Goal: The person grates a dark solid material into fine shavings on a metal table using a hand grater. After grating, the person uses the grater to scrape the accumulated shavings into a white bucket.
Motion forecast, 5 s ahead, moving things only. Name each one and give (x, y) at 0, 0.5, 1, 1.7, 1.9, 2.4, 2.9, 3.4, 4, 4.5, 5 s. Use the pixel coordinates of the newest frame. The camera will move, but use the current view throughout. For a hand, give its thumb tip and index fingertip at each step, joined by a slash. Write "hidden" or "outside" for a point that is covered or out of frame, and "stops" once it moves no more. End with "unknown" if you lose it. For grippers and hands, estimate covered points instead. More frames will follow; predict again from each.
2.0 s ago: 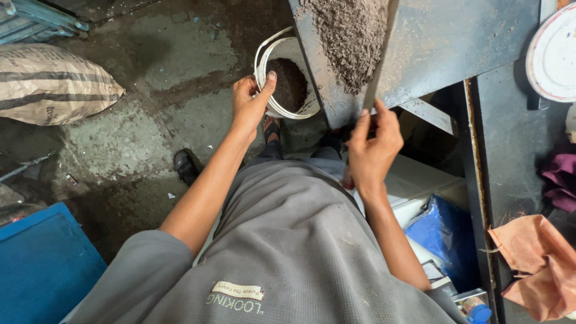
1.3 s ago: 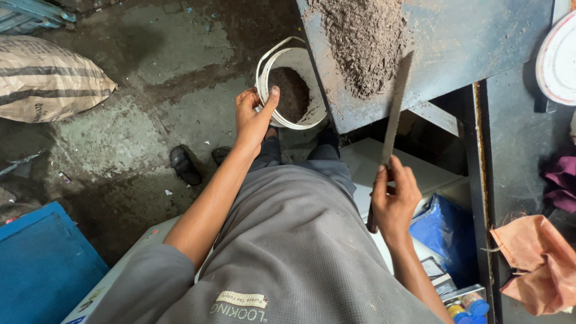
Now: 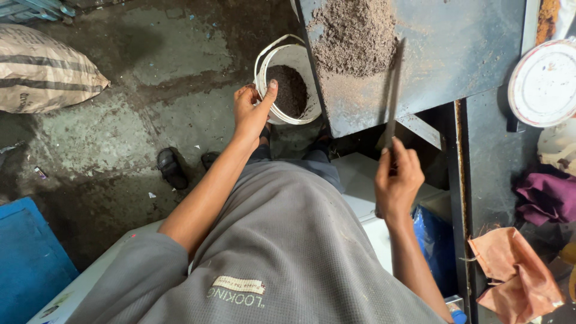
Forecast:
long metal knife: (392, 112) (345, 137) (394, 113) (338, 128) (389, 112) (361, 132) (374, 117) (363, 129) (399, 108) (367, 121) (331, 127)
pile of brown shavings: (356, 36) (354, 36) (353, 30) (359, 35) (360, 34) (360, 37) (360, 30) (360, 30) (361, 22) (355, 25) (355, 27)
right hand: (385, 151)/(392, 137) (348, 173)/(353, 157) (387, 145)/(393, 132) (349, 166)/(353, 151) (384, 151)/(391, 138) (361, 164)/(367, 150) (372, 158)/(379, 145) (364, 164)/(368, 149) (391, 144)/(399, 132) (365, 155)/(372, 141) (345, 164)/(348, 150)

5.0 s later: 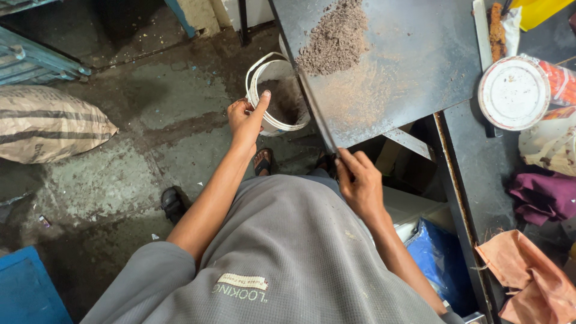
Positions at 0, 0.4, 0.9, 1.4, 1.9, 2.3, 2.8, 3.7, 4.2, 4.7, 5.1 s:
white plastic bucket: (279, 95) (277, 97) (275, 95) (272, 92) (269, 88) (270, 89) (270, 89) (265, 93) (260, 91) (259, 85) (261, 85)
long metal knife: (323, 129) (377, 103) (332, 130) (368, 105) (345, 121) (325, 123) (346, 85) (363, 83) (396, 72) (383, 27) (349, 50)
pile of brown shavings: (335, 43) (338, 43) (331, 46) (330, 41) (328, 43) (332, 38) (324, 35) (324, 35) (324, 35) (324, 35) (312, 45)
left hand: (267, 95)/(261, 113) (263, 102)/(258, 114) (262, 98)/(257, 111) (260, 98)/(256, 107) (257, 97)/(252, 104) (257, 96)/(252, 104) (256, 97)/(253, 105) (254, 101)/(248, 109) (251, 100)/(247, 108) (249, 93)/(244, 103) (253, 93)/(247, 103)
right hand: (339, 161)/(340, 147) (377, 134)/(382, 123) (340, 159)/(342, 146) (370, 140)/(374, 128) (352, 152)/(355, 138) (341, 155)/(342, 142) (355, 126)/(358, 112) (368, 123)/(371, 111) (396, 111)/(400, 101) (397, 65)/(398, 55) (374, 80)/(371, 70)

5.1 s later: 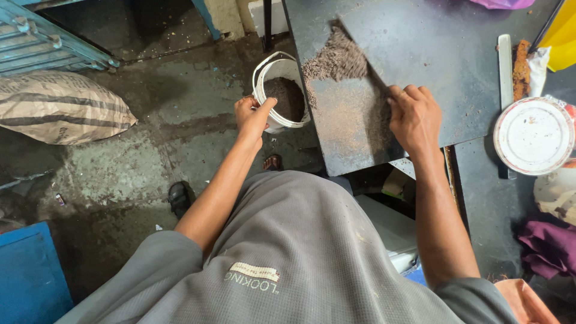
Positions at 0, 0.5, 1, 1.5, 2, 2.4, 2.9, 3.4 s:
white plastic bucket: (282, 93) (286, 97) (287, 101) (290, 104) (289, 100) (287, 95) (284, 91) (283, 88)
long metal knife: (372, 68) (366, 78) (386, 122) (338, 139) (379, 110) (337, 133) (376, 89) (375, 94)
pile of brown shavings: (337, 59) (331, 69) (338, 67) (326, 64) (337, 61) (322, 60) stops
right hand: (393, 99)/(391, 89) (389, 111)/(387, 101) (392, 157)/(396, 148) (348, 172)/(350, 161) (385, 145)/(388, 135) (353, 162)/(354, 153) (386, 126)/(388, 116) (389, 131)/(388, 124)

